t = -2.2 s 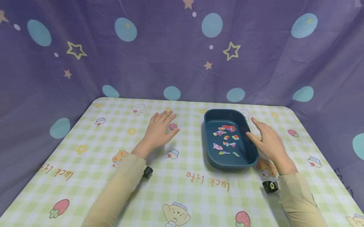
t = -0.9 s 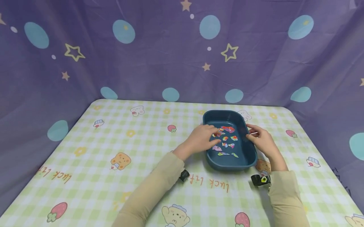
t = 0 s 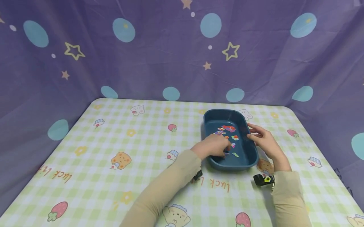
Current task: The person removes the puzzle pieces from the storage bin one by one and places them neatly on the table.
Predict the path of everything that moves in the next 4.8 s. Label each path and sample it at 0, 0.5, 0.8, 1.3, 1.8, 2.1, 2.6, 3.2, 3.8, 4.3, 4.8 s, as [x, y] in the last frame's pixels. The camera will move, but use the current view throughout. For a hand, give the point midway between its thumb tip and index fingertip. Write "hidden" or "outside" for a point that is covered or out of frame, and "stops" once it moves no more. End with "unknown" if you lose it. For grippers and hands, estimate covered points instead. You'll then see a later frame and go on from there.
slim blue and green puzzle piece: [227, 153] [227, 154] [228, 154] [229, 151] [232, 146] [232, 141] [218, 126] [200, 125] [192, 128] [190, 130] [190, 130]
left hand: [222, 155] [219, 153] [220, 153] [223, 150] [226, 146] [225, 141] [212, 127] [194, 125] [187, 128] stops

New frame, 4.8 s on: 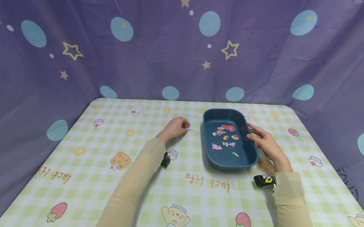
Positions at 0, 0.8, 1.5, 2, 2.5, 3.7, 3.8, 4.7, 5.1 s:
pink puzzle piece: [217, 147] [217, 147] [217, 147] [219, 148] [219, 147] [225, 143] [225, 143] [218, 132] [207, 127]
left hand: [185, 128] [206, 125] [220, 143] [216, 148] [216, 146] [220, 143] [220, 143] [213, 133] [202, 127]

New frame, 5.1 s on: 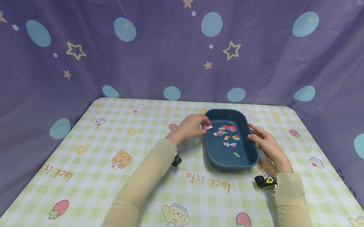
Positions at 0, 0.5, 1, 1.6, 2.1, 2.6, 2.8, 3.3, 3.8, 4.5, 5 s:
pink puzzle piece: [208, 127] [192, 126] [181, 127] [178, 127] [179, 128] hidden hidden hidden [177, 129] stops
left hand: [203, 127] [189, 126] [179, 127] [173, 128] [174, 129] [177, 128] [181, 127] [194, 125] [216, 134] [230, 149] [232, 155]

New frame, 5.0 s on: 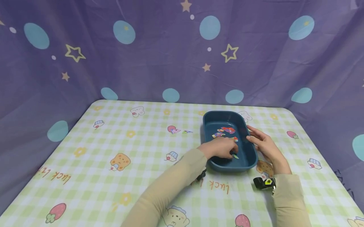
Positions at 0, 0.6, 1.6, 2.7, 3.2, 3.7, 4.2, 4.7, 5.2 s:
small green puzzle piece: [235, 156] [235, 159] [235, 157] [212, 129] [189, 123] [173, 126] [170, 128] [166, 130] [165, 130]
left hand: [231, 157] [229, 158] [230, 155] [207, 129] [186, 124] [169, 125] [164, 128] stops

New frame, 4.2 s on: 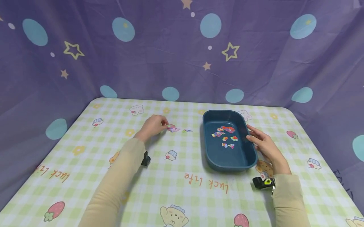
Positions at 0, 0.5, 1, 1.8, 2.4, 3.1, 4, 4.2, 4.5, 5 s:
small purple multicolored puzzle piece: [225, 145] [225, 145] [225, 145] [225, 145] [225, 145] [225, 145] [224, 147] [225, 146] [225, 145] [224, 136]
left hand: [164, 127] [161, 129] [161, 128] [186, 125] [211, 131] [223, 142] [220, 147] [219, 146] [220, 144] [220, 135]

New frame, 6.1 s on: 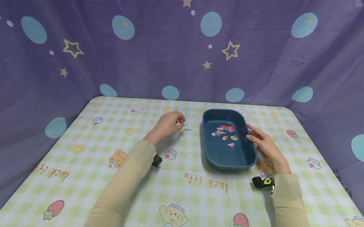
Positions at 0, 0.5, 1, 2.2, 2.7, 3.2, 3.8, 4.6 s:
small purple multicolored puzzle piece: [184, 124] [168, 125] [160, 128] stops
left hand: [180, 123] [163, 125] [155, 127] [188, 121] [214, 127] [227, 140] [231, 145] [228, 148]

